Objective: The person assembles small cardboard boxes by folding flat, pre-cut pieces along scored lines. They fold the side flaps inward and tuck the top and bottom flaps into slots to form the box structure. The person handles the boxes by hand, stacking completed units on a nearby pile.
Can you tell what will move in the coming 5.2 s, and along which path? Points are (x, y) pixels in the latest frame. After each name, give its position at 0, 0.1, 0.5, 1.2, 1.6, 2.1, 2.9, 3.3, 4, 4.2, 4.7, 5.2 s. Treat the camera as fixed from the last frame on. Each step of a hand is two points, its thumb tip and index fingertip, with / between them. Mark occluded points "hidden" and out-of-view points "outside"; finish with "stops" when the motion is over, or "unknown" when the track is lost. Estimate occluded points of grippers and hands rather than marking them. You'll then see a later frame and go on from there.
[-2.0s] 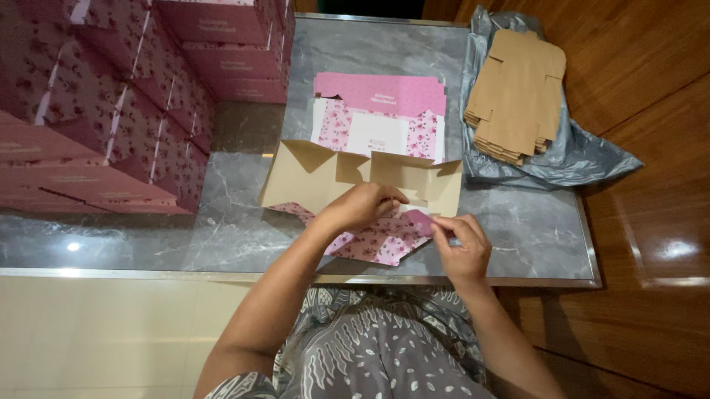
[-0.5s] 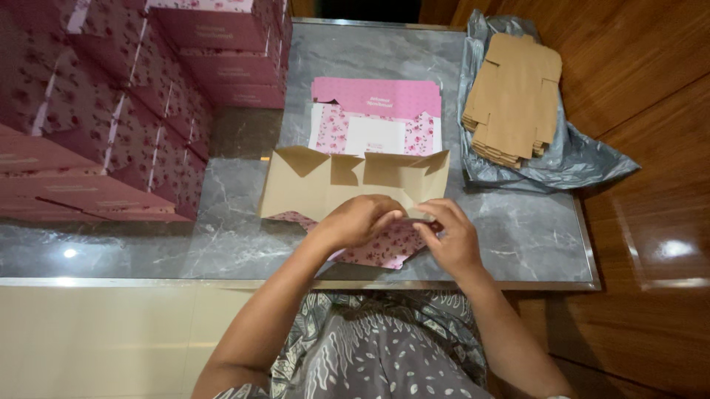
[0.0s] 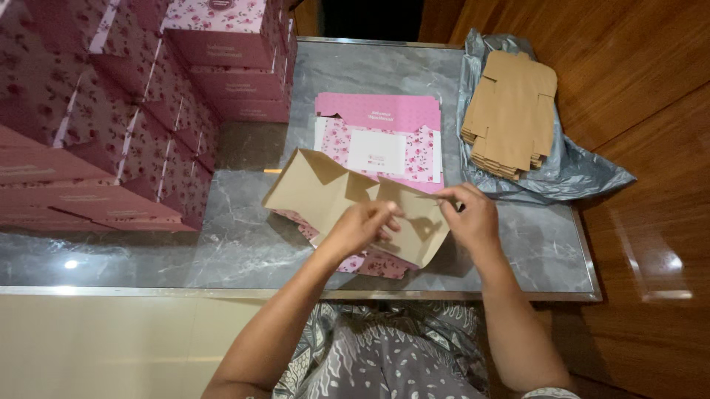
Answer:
pink floral cardboard box: (349, 203) (349, 204) (366, 199) (370, 186) (375, 185) (388, 174) (419, 184) (432, 179) (439, 175) (439, 172) (433, 163) (407, 154)
left hand: (393, 207)/(398, 218) (378, 189)/(392, 209) (385, 190)/(399, 201) (406, 191)/(422, 198) (409, 195)/(431, 204) (434, 209)/(449, 208) (377, 213)/(382, 198) (375, 208)/(370, 205) (384, 205)/(380, 203) (381, 208)/(386, 209) (380, 214)/(387, 211) (388, 210)/(386, 206)
right hand: (442, 201)/(438, 191) (439, 211)/(435, 204) (469, 230)/(467, 232) (461, 231)/(458, 224) (454, 238)/(452, 225) (443, 238)/(451, 216) (449, 217)/(466, 187) (438, 218)/(444, 215) (441, 216)/(447, 215) (436, 210)/(439, 207) (419, 210)/(420, 204) (419, 210)/(408, 199)

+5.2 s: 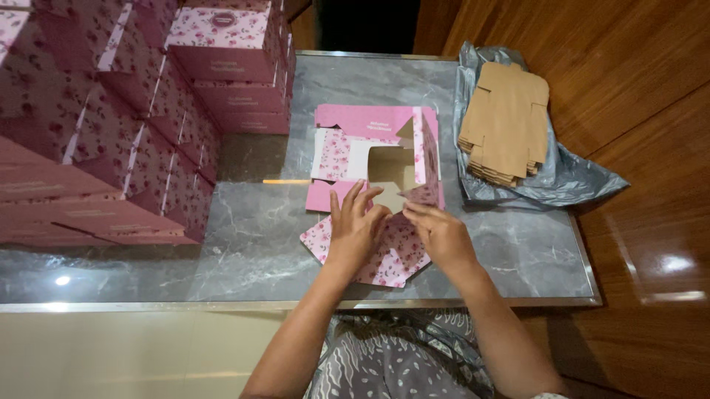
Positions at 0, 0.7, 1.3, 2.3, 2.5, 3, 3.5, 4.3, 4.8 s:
pink floral cardboard box: (405, 166) (402, 162) (394, 195) (401, 203) (407, 203) (406, 209) (411, 200) (408, 196) (410, 194)
left hand: (387, 221)/(385, 216) (388, 222)/(394, 209) (374, 196)/(404, 202) (401, 215)/(414, 214) (405, 216)/(419, 230) (416, 230)/(428, 224) (394, 225)/(422, 215) (386, 218)/(414, 206) (414, 242)/(425, 229)
right hand: (417, 220)/(407, 210) (416, 217)/(412, 196) (403, 253)/(406, 229) (442, 221)/(433, 203) (438, 221)/(438, 211) (435, 223)/(435, 218) (428, 223)/(429, 220) (432, 210)/(430, 208) (420, 199)/(426, 191)

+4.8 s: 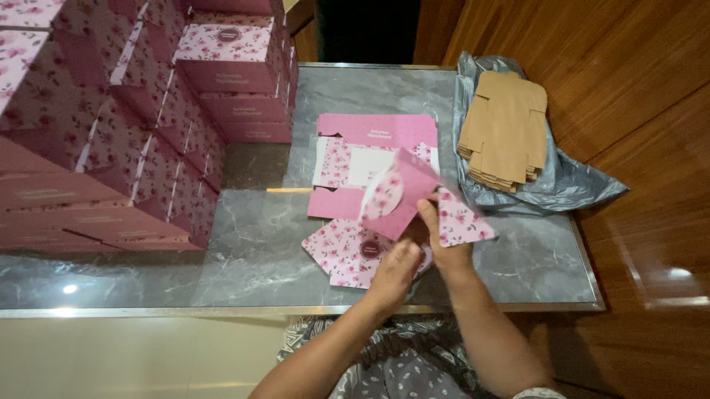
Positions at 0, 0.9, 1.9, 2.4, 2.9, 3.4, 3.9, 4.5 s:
pink floral cardboard box: (410, 199) (372, 272) (381, 235) (383, 234) (374, 226) (373, 226) (408, 251) (408, 258)
left hand: (415, 247)/(426, 235) (347, 193)/(357, 175) (322, 224)/(346, 195) (366, 234)/(346, 202) (338, 209)/(342, 199) (334, 213)/(335, 200) (386, 274)/(381, 250) (376, 281)/(373, 252)
right hand: (420, 205)/(426, 197) (405, 298)/(395, 289) (431, 264)/(454, 216) (411, 261)/(437, 215) (407, 248)/(427, 211) (405, 247)/(423, 211) (438, 281)/(453, 232) (438, 290)/(456, 247)

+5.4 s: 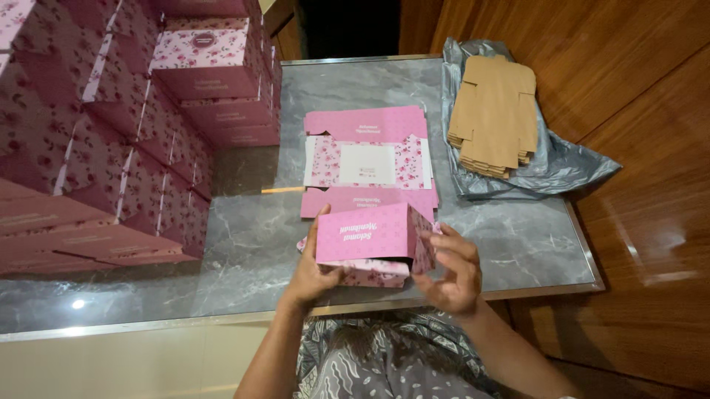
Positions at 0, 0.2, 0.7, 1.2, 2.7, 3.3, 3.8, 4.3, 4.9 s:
pink floral cardboard box: (372, 238) (374, 230) (380, 217) (391, 215) (391, 219) (390, 221) (386, 221) (352, 222) (269, 41)
left hand: (350, 272)/(325, 209) (348, 257)/(331, 193) (367, 240)/(338, 186) (380, 238)/(344, 193) (377, 253)/(342, 195) (373, 251)/(342, 199) (367, 249)/(351, 202) (315, 198)/(313, 179) (246, 174)/(232, 156)
right hand: (413, 275)/(436, 253) (410, 262)/(430, 223) (423, 235)/(418, 214) (436, 230)/(427, 206) (437, 229)/(440, 226) (437, 228)/(442, 220) (423, 231)/(424, 211) (386, 242)/(396, 191) (325, 57)/(326, 47)

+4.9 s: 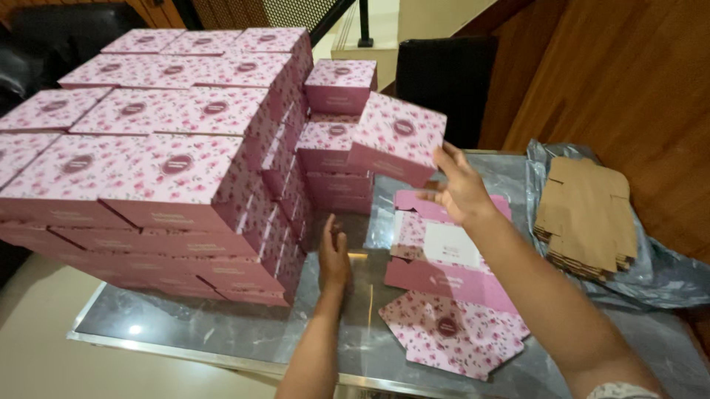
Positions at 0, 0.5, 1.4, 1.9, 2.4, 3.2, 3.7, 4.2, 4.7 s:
pink floral cardboard box: (398, 137) (341, 114) (331, 55) (342, 104) (342, 104) (342, 104) hidden hidden hidden
flat pink floral box blank: (449, 266) (449, 266) (449, 266) (449, 266) (449, 266) (447, 277) (557, 222) (505, 255) (475, 220)
left hand: (342, 235)/(332, 218) (347, 235)/(334, 217) (347, 234)/(335, 217) (350, 237)/(338, 219) (355, 241)/(351, 227) (349, 240)/(349, 229) (371, 254)/(373, 243) (425, 249)/(457, 263) (437, 209)/(432, 192)
right hand: (439, 152)/(436, 143) (378, 116)/(383, 120) (372, 48)/(371, 68) (417, 153)/(423, 134) (440, 386)/(432, 333) (451, 354)/(454, 351) (611, 267)/(603, 251) (535, 320)/(532, 306) (507, 312)/(499, 308)

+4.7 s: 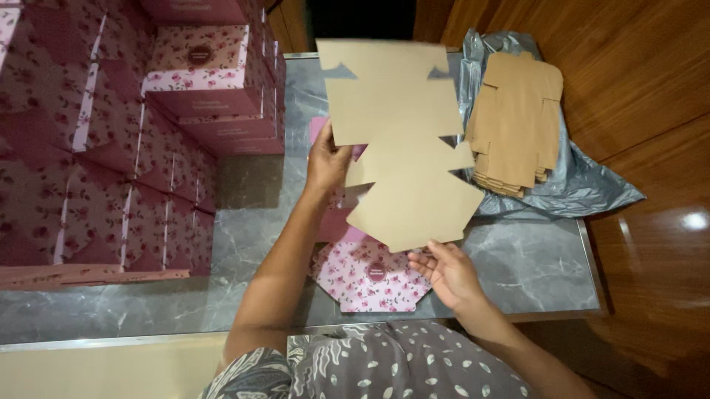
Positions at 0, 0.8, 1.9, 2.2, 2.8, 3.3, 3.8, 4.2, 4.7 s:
flat pink floral box blank: (399, 144) (390, 170) (387, 169) (388, 170) (387, 162) (388, 162) (384, 159) (381, 161) (376, 163)
left hand: (353, 138)/(346, 116) (376, 258)/(383, 244) (379, 238)/(373, 234) (377, 255)/(387, 247) (390, 280)/(384, 228) (361, 270)/(343, 224) (380, 236)/(374, 208) (406, 246)/(414, 233) (411, 253)/(422, 240)
right hand: (435, 242)/(427, 238) (429, 260)/(433, 255) (414, 240)/(421, 235) (413, 240)/(423, 237) (387, 274)/(390, 231) (429, 253)/(447, 214) (439, 235)/(467, 200) (457, 224)/(473, 198) (418, 240)/(436, 204)

